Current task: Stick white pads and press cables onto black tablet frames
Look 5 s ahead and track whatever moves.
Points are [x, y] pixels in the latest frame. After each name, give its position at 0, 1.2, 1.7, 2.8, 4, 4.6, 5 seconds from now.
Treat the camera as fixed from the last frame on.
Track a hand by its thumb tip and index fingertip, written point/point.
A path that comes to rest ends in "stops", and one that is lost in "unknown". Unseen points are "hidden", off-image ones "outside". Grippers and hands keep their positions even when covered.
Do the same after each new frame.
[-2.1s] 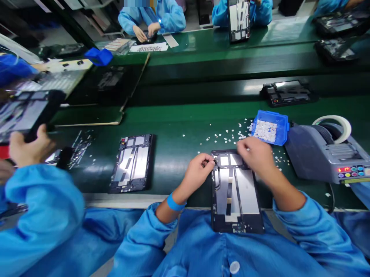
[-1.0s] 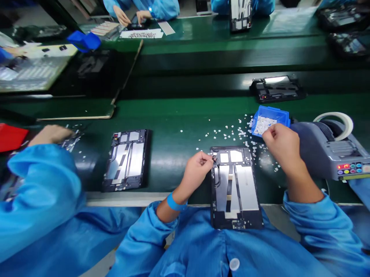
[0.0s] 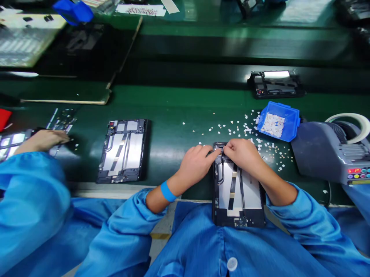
black tablet frame with silver panels: [238, 185] [238, 186] [235, 186] [236, 187] [245, 191] [238, 186] [238, 185]
left hand: [212, 158]/[219, 151] [212, 156]/[219, 154] [205, 156]/[214, 150] [212, 158]/[219, 152] [249, 170]/[249, 163] [214, 163]/[214, 163] [216, 163]/[219, 159]
right hand: [226, 148]/[228, 154] [229, 153]/[223, 151] [230, 156]/[221, 150] [239, 165]/[226, 158] [258, 170]/[254, 173] [234, 152]/[224, 147] [234, 153]/[225, 148]

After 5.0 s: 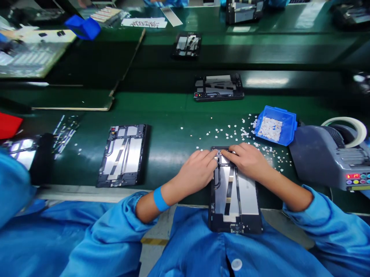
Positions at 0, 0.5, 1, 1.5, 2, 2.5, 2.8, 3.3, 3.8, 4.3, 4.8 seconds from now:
left hand: [212, 168]/[216, 164] [214, 159]/[216, 161] [218, 152]/[218, 156] [214, 168]/[215, 166] [214, 164]/[215, 166] [219, 151]/[218, 156] [217, 151]/[217, 154] [218, 151]/[217, 154] [217, 152]/[216, 147] [217, 153]/[218, 147] [211, 185]/[204, 159]
right hand: [231, 158]/[222, 153] [231, 156]/[223, 153] [231, 156]/[224, 153] [232, 156]/[224, 152] [232, 157]/[224, 153] [232, 156]/[224, 152] [232, 156]/[223, 152] [232, 156]/[224, 152] [232, 156]/[224, 152] [233, 156]/[226, 152] [251, 200]/[248, 177]

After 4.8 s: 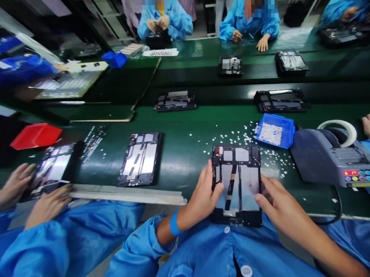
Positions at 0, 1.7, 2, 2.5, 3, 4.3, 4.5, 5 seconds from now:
black tablet frame with silver panels: [236, 185] [126, 156] stops
black tablet frame with silver panels: [176, 101] hidden [218, 148] [236, 175] [235, 186] stops
left hand: [217, 182]/[210, 159] [166, 126]/[168, 126] [209, 155]/[209, 143] [219, 184]/[222, 165] [219, 153]/[223, 151] [218, 158]/[220, 159] [219, 159]/[221, 160] [222, 157]/[222, 159]

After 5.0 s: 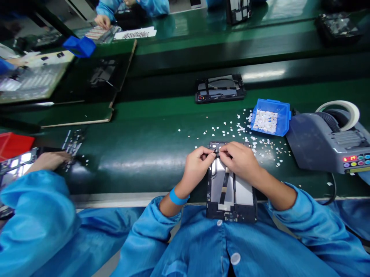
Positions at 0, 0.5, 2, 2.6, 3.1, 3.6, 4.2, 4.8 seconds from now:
left hand: [214, 154]/[214, 156] [212, 153]/[212, 153] [209, 152]/[208, 148] [207, 151]/[214, 147] [206, 151]/[213, 147] [206, 149]/[214, 148] [206, 151]/[215, 146] [221, 143]/[216, 140]
right hand: [222, 151]/[219, 153] [253, 131]/[253, 135] [262, 129]/[259, 132] [221, 144]/[224, 151] [220, 144]/[223, 151] [224, 154]/[216, 152] [223, 155]/[215, 150] [363, 190]/[353, 188]

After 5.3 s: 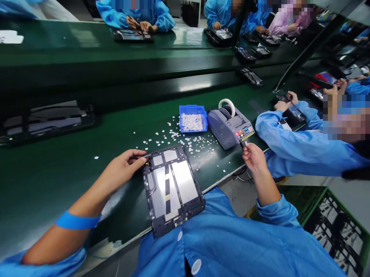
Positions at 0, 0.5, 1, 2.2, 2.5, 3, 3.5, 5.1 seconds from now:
black tablet frame with silver panels: [172, 189] [168, 193] [172, 192] [175, 191] [176, 191] [177, 192] [178, 191] outside
left hand: [147, 158]/[144, 155] [171, 172]/[171, 169] [139, 177]/[143, 179] [146, 160]/[148, 163] [146, 159]/[148, 163] [146, 162]/[146, 161] [148, 162]/[147, 156] [91, 237]/[81, 218]
right hand: [243, 142]/[246, 146] [177, 170]/[177, 175] [160, 161]/[152, 161] [164, 157]/[154, 159] stops

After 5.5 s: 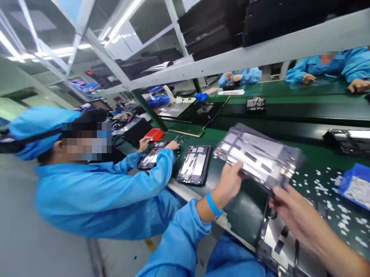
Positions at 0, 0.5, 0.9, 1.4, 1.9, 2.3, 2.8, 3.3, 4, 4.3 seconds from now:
black tablet frame with silver panels: [257, 156] [314, 231] [301, 228] [314, 234] [327, 237] [322, 232] [317, 231] [316, 229] [314, 228] [313, 228]
left hand: [242, 161]/[242, 157] [274, 204]/[280, 190] [268, 219]/[262, 191] [270, 184]/[274, 181] [274, 186]/[279, 188] [279, 191]/[279, 190] [277, 192]/[278, 196] [273, 188]/[271, 189] stops
right hand: [275, 185]/[273, 183] outside/[327, 265] [308, 255]/[324, 226] [344, 249]/[347, 223] [283, 190]/[276, 188] [283, 188]/[279, 186] [281, 190]/[277, 190] [346, 183]/[345, 188] [283, 191]/[281, 196] [282, 192]/[279, 193]

